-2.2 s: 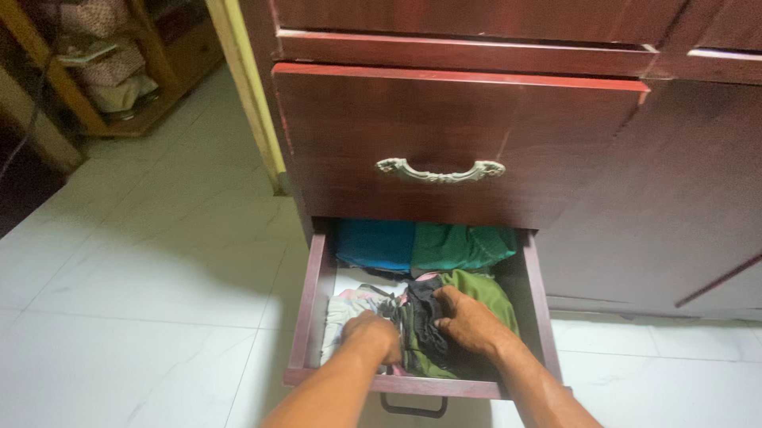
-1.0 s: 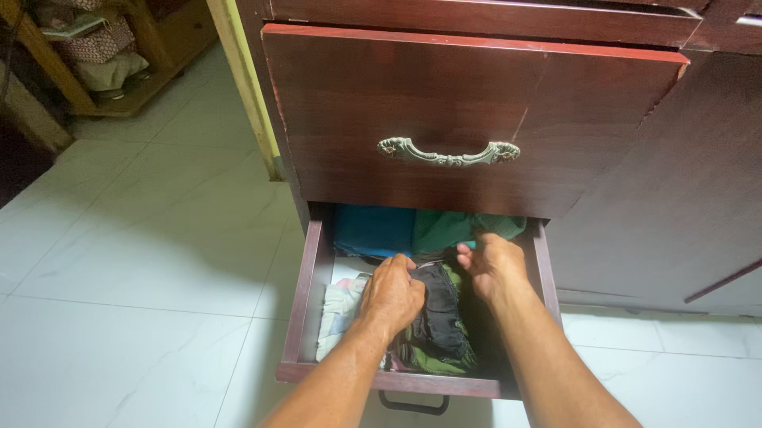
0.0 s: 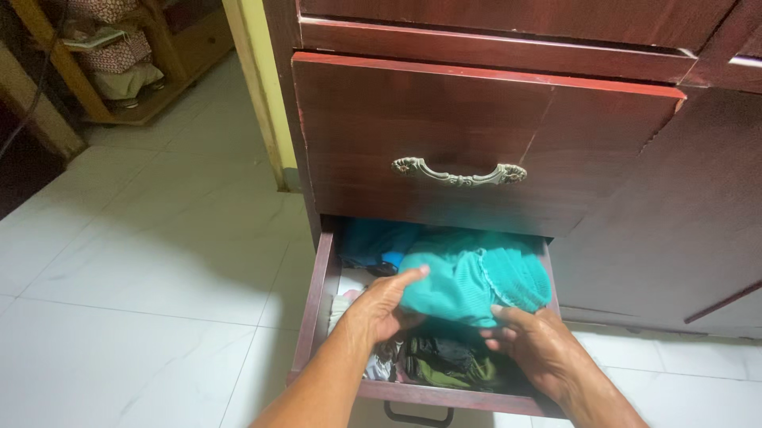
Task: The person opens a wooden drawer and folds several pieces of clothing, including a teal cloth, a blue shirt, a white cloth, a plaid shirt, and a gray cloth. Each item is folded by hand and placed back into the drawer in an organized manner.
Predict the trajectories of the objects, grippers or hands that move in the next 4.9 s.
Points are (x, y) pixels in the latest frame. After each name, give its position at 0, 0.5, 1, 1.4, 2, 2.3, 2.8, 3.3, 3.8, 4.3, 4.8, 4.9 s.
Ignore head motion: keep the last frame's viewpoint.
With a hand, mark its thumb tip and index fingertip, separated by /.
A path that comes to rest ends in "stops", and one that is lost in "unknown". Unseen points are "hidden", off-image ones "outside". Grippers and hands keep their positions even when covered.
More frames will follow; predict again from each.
teal ribbed garment: (474, 279) (471, 282) (407, 296) (373, 316) (385, 319) (390, 324) (388, 309) (375, 305) (384, 305) stops
left hand: (425, 271)/(428, 276) (430, 276)/(445, 259) (386, 256)/(389, 245) (358, 275)/(338, 239) (353, 294)/(354, 260) (365, 303)/(367, 281) (373, 368)/(366, 314) (376, 366)/(367, 307) (379, 368)/(369, 305) (377, 368)/(367, 307) stops
right hand: (493, 308)/(492, 298) (549, 269)/(516, 260) (439, 285)/(441, 270) (396, 320)/(400, 303) (398, 336)/(411, 301) (416, 344)/(429, 294) (408, 356)/(423, 321) (402, 335)/(414, 309) (408, 335)/(413, 311) (402, 338)/(409, 303) (398, 322)/(398, 315) (396, 321)/(395, 313)

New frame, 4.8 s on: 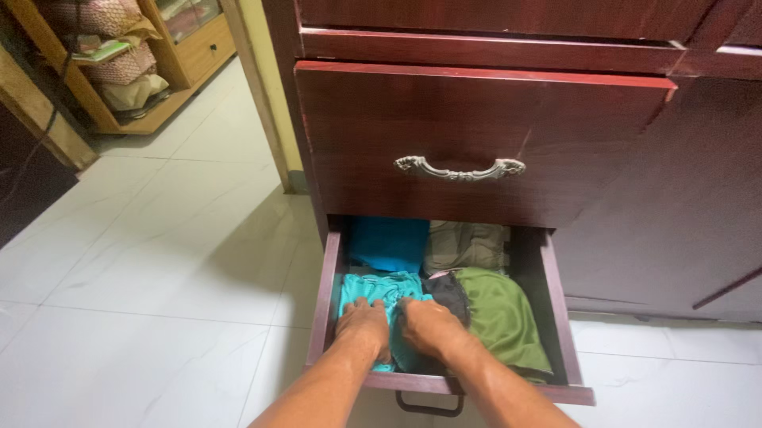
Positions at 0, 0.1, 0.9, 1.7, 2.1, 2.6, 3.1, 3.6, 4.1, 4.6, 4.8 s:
teal ribbed garment: (388, 303) (388, 303) (395, 342) stops
folded blue and red clothing: (389, 244) (389, 244) (389, 244) (385, 240) (418, 258) (442, 291) (455, 298) (451, 240) (455, 217) (417, 178) (417, 194)
left hand: (386, 364)/(375, 307) (385, 362)/(375, 309) (381, 256)/(370, 255) (377, 250)/(376, 250) (369, 234)/(391, 248) (419, 280)/(416, 282) (420, 299)/(415, 298) (383, 240)/(407, 247) (388, 336)/(409, 252) (411, 241)/(410, 223) (400, 245)/(401, 226)
right hand: (404, 318)/(404, 312) (402, 317)/(401, 309) (445, 240)/(437, 244) (406, 231)/(402, 236) (455, 258)/(456, 250) (478, 286)/(479, 288) (473, 289)/(467, 277) (450, 205)/(445, 188) (477, 144)/(466, 131) (438, 111)/(438, 83) (442, 143)/(445, 120)

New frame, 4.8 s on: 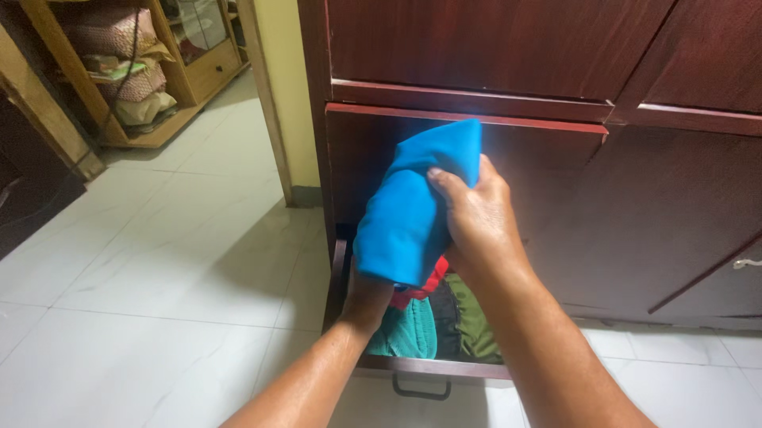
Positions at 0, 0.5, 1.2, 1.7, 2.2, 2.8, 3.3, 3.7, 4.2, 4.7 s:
folded blue and red clothing: (414, 208) (425, 237) (416, 271) (423, 292) (429, 295) (426, 282) (422, 256) (389, 286) (371, 301) (387, 304)
left hand: (397, 249)/(398, 235) (398, 222)/(413, 220) (414, 241)/(429, 249) (405, 248)/(420, 257) (402, 250)/(422, 264) (396, 244)/(426, 260) (375, 210)/(404, 226) (369, 281)/(340, 238) (342, 287)/(332, 243) (366, 297)/(377, 275)
right hand: (432, 173)/(434, 157) (459, 223)/(455, 209) (449, 246)/(482, 210) (441, 258)/(455, 275) (445, 262)/(454, 256) (457, 243)/(467, 236) (451, 248)/(450, 238) (404, 282)/(408, 277) (385, 310)/(394, 298) (396, 317)/(418, 294)

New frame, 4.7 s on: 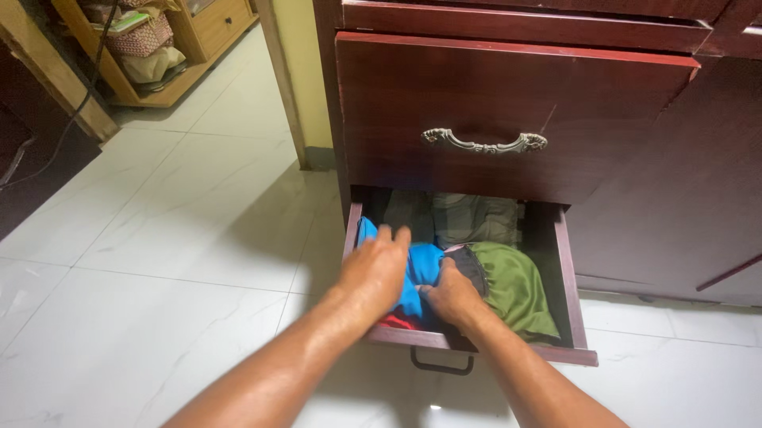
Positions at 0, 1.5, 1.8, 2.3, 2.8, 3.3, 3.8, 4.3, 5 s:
left hand: (385, 268)/(398, 245) (385, 300)/(398, 261) (385, 294)/(386, 260) (386, 307)/(403, 255) (392, 299)/(404, 257) (430, 299)/(429, 237) (432, 324)/(431, 257) stops
right hand: (418, 289)/(443, 265) (428, 311)/(403, 238) (436, 321)/(418, 254) (447, 292)/(427, 255) (434, 314)/(425, 262) (483, 318)/(485, 266) (478, 329)/(491, 265) stops

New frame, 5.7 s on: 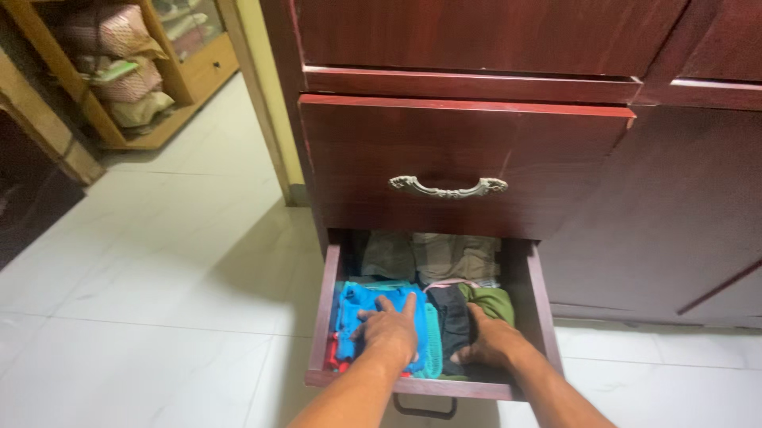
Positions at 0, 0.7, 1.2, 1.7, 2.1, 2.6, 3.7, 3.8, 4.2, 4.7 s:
left hand: (414, 363)/(408, 291) (409, 312)/(400, 282) (412, 335)/(409, 291) (408, 347)/(411, 295) (377, 269)/(373, 271) (375, 262)/(375, 261) (392, 263)/(387, 272) (387, 267)/(386, 265) (374, 255)/(377, 251) (376, 261)/(383, 259)
right hand: (456, 364)/(472, 300) (458, 326)/(473, 291) (466, 351)/(460, 306) (473, 350)/(457, 307) (449, 314)/(456, 286) (406, 355)/(402, 333) (403, 349)/(400, 327) (403, 350)/(399, 327) (404, 353)/(400, 333) (405, 355)/(401, 335)

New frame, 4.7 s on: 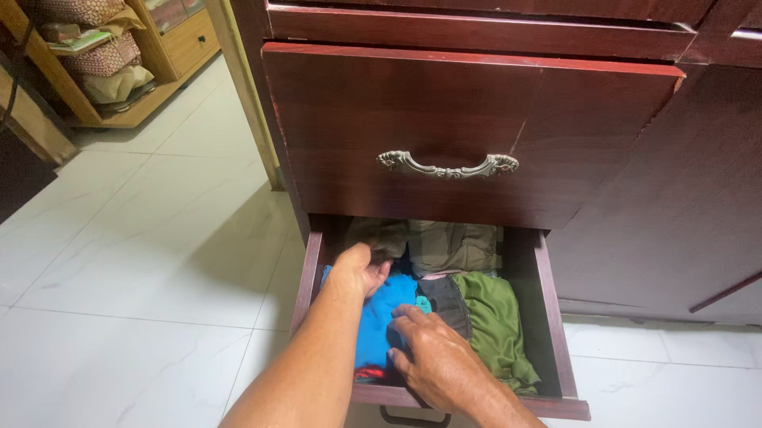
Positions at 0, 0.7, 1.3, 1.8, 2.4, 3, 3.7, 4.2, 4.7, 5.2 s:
gray cloth: (377, 239) (380, 237) (405, 267) (474, 397) hidden hidden hidden hidden hidden (418, 338)
left hand: (370, 248)/(378, 245) (376, 240)/(381, 230) (383, 250)/(392, 242) (395, 275)/(425, 211) (422, 244)/(425, 210) (403, 200)/(432, 206) (356, 183)/(370, 129) (380, 227)/(406, 160) (406, 193)/(410, 188) (405, 245)/(403, 253)
right hand: (395, 355)/(392, 331) (396, 352)/(393, 326) (414, 343)/(416, 319) (571, 230)/(503, 253) (479, 304)/(466, 232) (467, 232)/(445, 211) (434, 210)/(490, 56) (387, 256)/(401, 173) (418, 232)/(461, 165) (459, 262)/(464, 215)

